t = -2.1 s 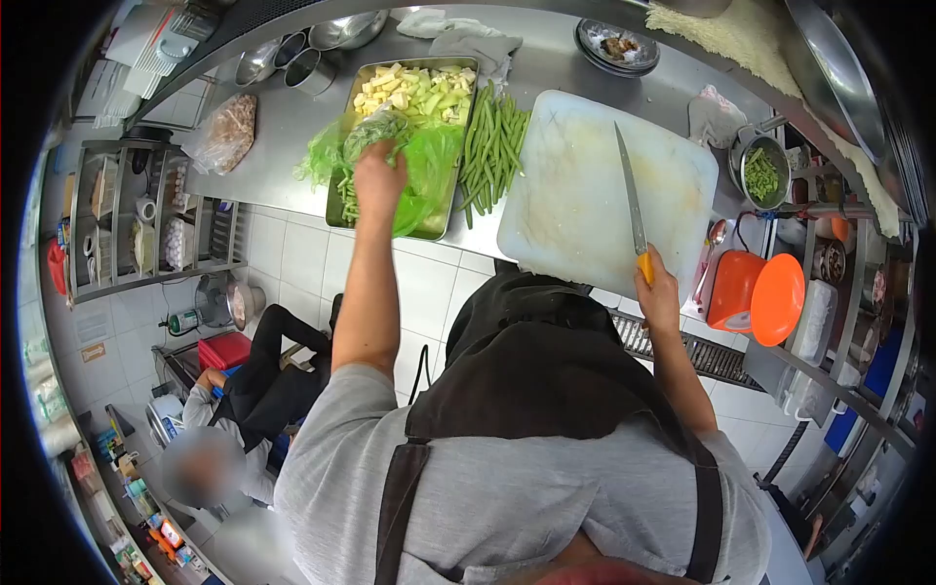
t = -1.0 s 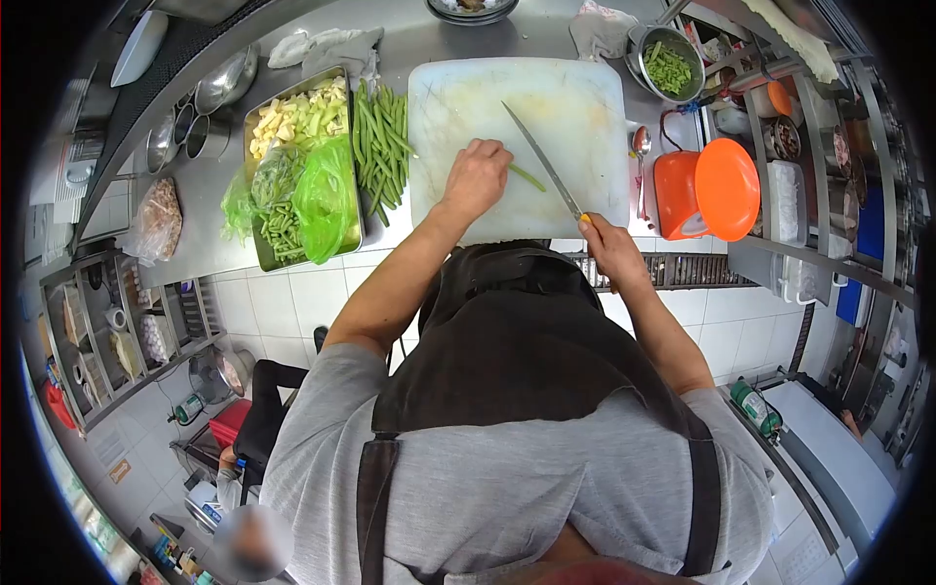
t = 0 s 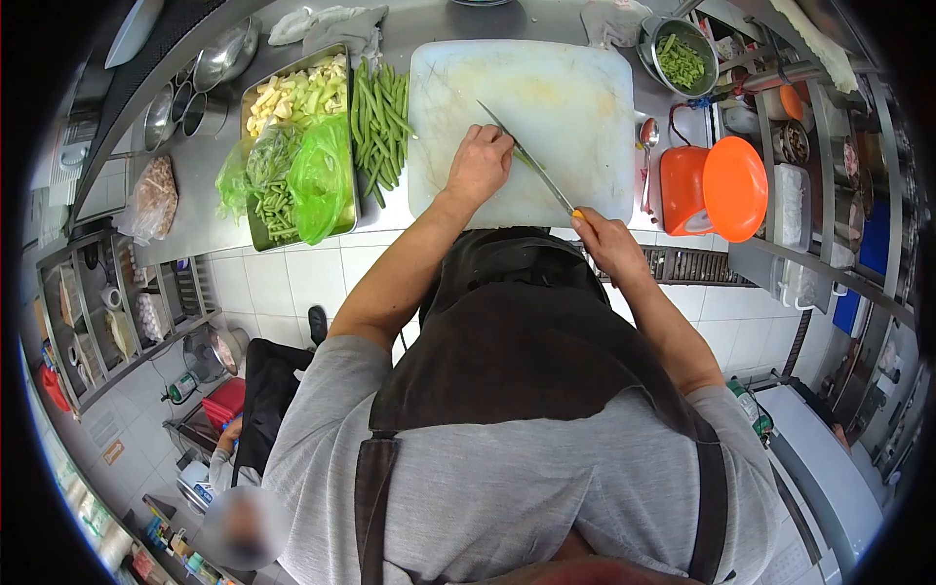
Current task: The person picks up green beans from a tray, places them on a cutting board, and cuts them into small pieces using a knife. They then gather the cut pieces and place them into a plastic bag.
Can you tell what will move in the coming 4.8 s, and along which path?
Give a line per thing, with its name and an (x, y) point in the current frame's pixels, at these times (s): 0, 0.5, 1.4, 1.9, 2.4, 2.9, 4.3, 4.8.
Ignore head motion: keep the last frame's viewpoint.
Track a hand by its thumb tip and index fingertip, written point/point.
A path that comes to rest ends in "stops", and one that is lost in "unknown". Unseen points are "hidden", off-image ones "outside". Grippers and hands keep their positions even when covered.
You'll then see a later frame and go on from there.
knife with yellow handle: (538, 168) (524, 156) (528, 155) (518, 146) (512, 139) (503, 131) (553, 160) (532, 163)
right hand: (575, 216)/(578, 216) (561, 203)/(564, 203) (566, 204)/(569, 201) (556, 194)/(560, 192) (549, 186)/(552, 188) (541, 176)/(544, 184) (585, 213)/(586, 213) (574, 212)/(576, 208)

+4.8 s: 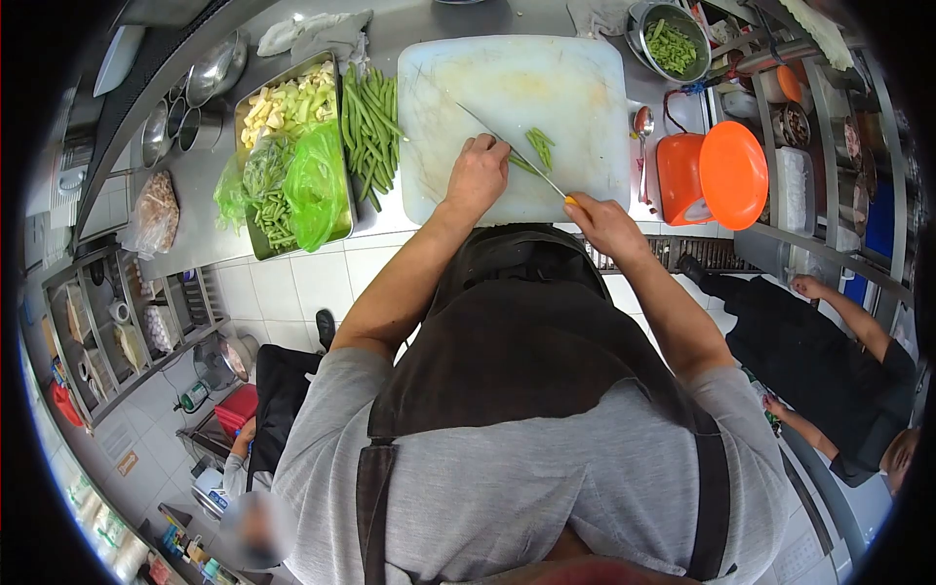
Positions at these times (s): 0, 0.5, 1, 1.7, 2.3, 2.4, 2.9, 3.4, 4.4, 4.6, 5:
knife with yellow handle: (524, 159) (514, 150) (504, 142) (511, 151) (533, 157) (532, 154) (526, 158) (521, 160) (498, 138) (499, 121) (496, 168)
left hand: (501, 158)/(505, 153) (500, 158)/(505, 153) (500, 159)/(504, 153) (493, 154)/(491, 151) (491, 157)/(490, 152) (493, 154)/(492, 152) (491, 154)/(493, 151) (493, 154)/(496, 147) (495, 154)/(497, 150) (496, 152)/(497, 148) (390, 116)/(377, 124)
right hand: (568, 206)/(571, 202) (555, 196)/(557, 193) (544, 191)/(546, 190) (535, 193)/(541, 193) (556, 204)/(558, 203) (555, 205)/(557, 205) (563, 213)/(568, 207) (560, 213)/(563, 208) (533, 184)/(538, 184) (531, 167)/(536, 167) (543, 213)/(546, 206)

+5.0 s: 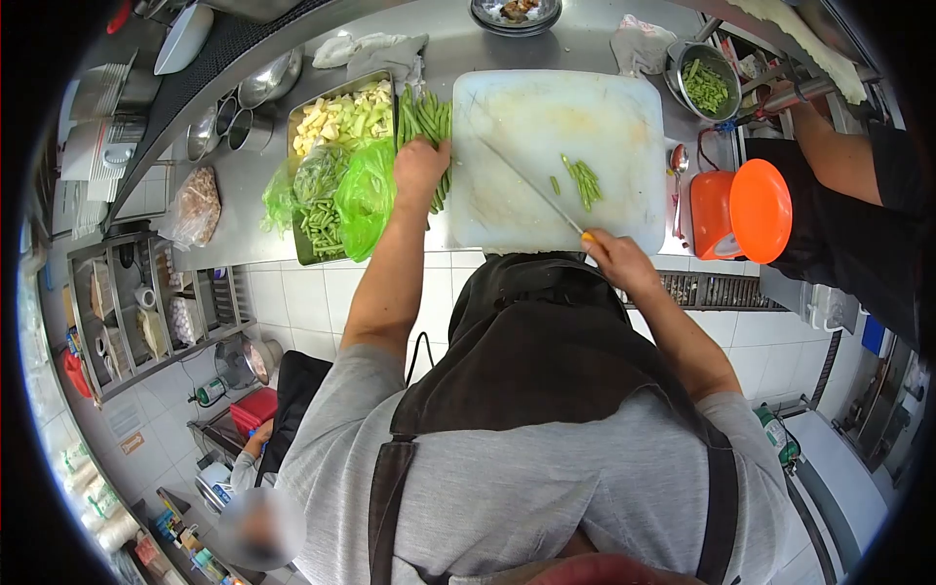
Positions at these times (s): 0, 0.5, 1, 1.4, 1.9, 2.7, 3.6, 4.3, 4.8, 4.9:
knife with yellow handle: (544, 197) (592, 178) (593, 179) (598, 189) (597, 206) (574, 181) (565, 164) (571, 173) (557, 165) (555, 166)
left hand: (445, 139)/(431, 146) (424, 141)/(416, 147) (527, 172)/(532, 161) (550, 172)/(552, 163) (550, 177)/(553, 171) (550, 174)/(552, 167) (536, 163)/(538, 159) (550, 178)/(553, 174) (545, 176)/(549, 170) (539, 176)/(543, 171)
right hand: (585, 243)/(588, 236) (620, 231)/(621, 226) (622, 233)/(621, 232) (629, 243)/(630, 238) (634, 258)/(634, 254) (608, 227)/(609, 226) (596, 210)/(596, 212) (600, 224)/(601, 223) (586, 213)/(589, 213) (586, 214)/(588, 216)

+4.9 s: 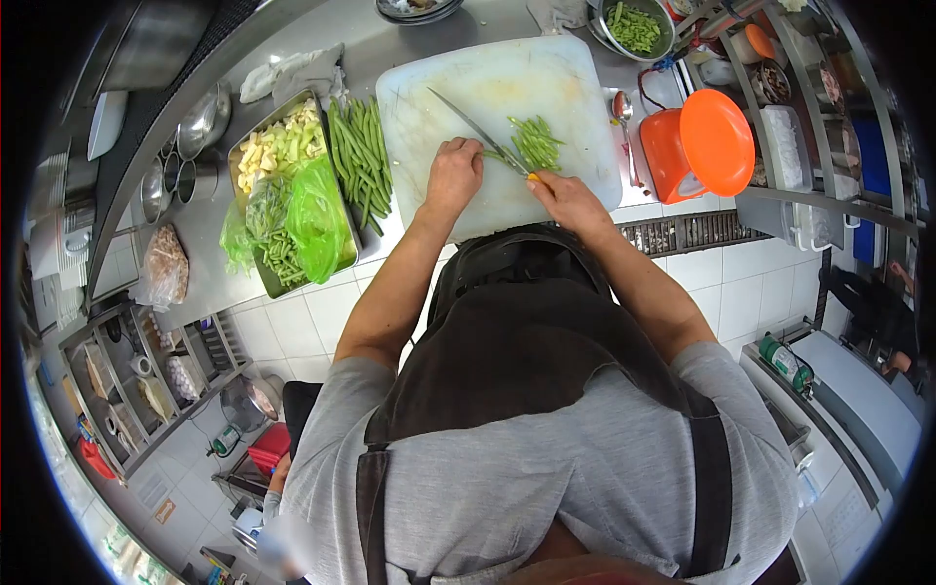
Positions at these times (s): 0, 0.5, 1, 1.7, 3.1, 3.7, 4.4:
knife with yellow handle: (490, 142) (488, 142) (472, 128) (516, 152) (501, 149) (503, 149) (494, 141)
left hand: (477, 156)/(479, 150) (486, 157)/(490, 153) (486, 158)/(489, 155) (344, 123)/(333, 128) (490, 163)/(494, 157) (490, 163)/(494, 157) (483, 161)/(485, 154)
right hand: (531, 184)/(536, 185) (533, 181)/(537, 181) (515, 168)/(521, 172) (561, 196)/(563, 193) (552, 186)/(553, 181) (553, 187)/(553, 184) (538, 177)/(540, 175)

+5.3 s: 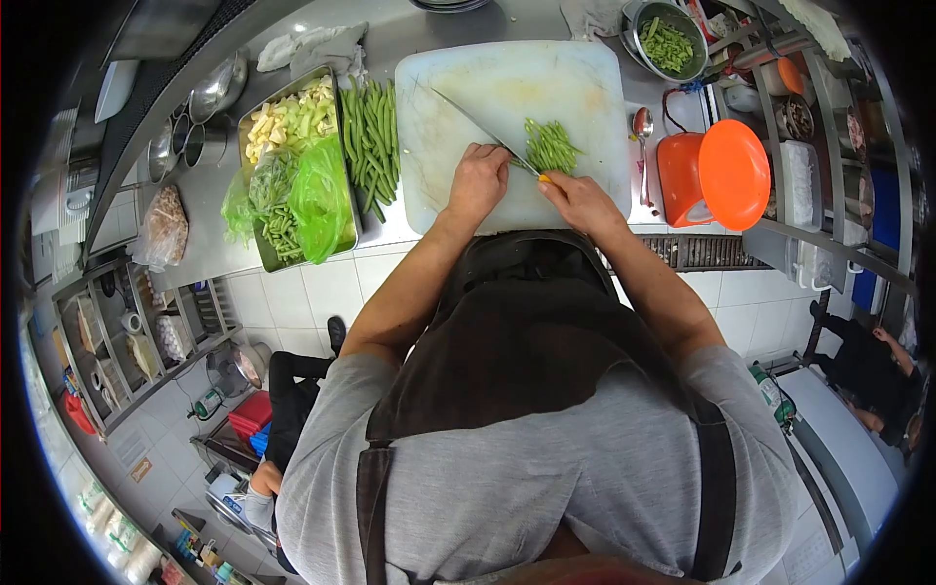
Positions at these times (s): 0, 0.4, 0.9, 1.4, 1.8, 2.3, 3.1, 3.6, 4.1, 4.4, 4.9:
knife with yellow handle: (499, 143) (496, 139) (498, 160) (516, 162) (506, 154) (520, 164) (530, 171) stops
green bean: hidden hidden hidden hidden (487, 109) (617, 112) (732, 162) (756, 116) (742, 104) (760, 90) (747, 74)
left hand: (500, 163)/(506, 159) (502, 162)/(507, 159) (386, 139)/(379, 136) (364, 131)/(360, 125) (478, 155)/(474, 123) (602, 156)/(599, 130) (702, 184)/(706, 164) (720, 130)/(729, 115) (715, 112)/(717, 108) (723, 93)/(733, 87) (724, 86)/(721, 75)
right hand: (543, 184)/(546, 179) (538, 181)/(540, 181) (542, 210)/(541, 203) (552, 212)/(557, 207) (541, 212)/(542, 192) (601, 226)/(596, 218) (774, 124)/(750, 114) (726, 166)/(696, 155) (641, 248)/(624, 249) (637, 264)/(627, 265) (639, 265)/(632, 267)

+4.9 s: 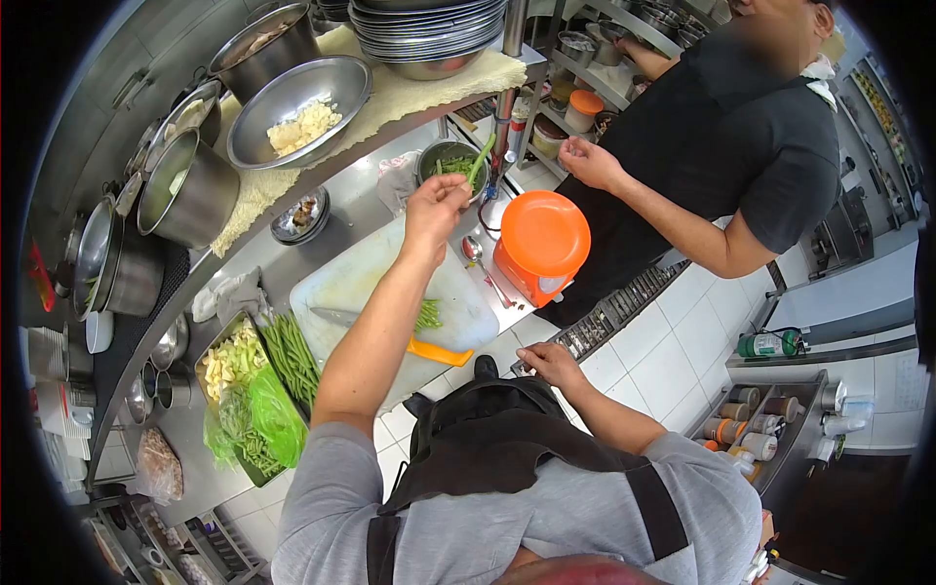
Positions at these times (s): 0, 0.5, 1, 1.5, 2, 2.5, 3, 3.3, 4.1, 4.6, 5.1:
knife with yellow handle: (389, 335) (389, 335) (389, 335) (389, 335) (389, 335) (389, 335) (371, 329) (363, 322) (379, 342) (381, 355) (363, 347)
green bean: (478, 164) (466, 158) (479, 119) (469, 119) (473, 116) (444, 126) (330, 329) (380, 371) (385, 347) stops
left hand: (467, 188)/(464, 181) (455, 177)/(452, 167) (459, 137)/(463, 127) (449, 129)/(455, 129) (449, 140)/(456, 133) (439, 137)/(435, 120) (319, 350)/(322, 344) (356, 369)/(358, 362) (370, 350)/(368, 344) stops
right hand: (519, 352)/(523, 358) (525, 352)/(529, 357) (535, 358)/(538, 366) (539, 359)/(543, 368) (543, 360)/(549, 373) (533, 359)/(541, 362) (426, 360)/(411, 338) (424, 352)/(411, 330) (433, 361)/(439, 354) (438, 370)/(441, 363) (414, 367)/(421, 365)

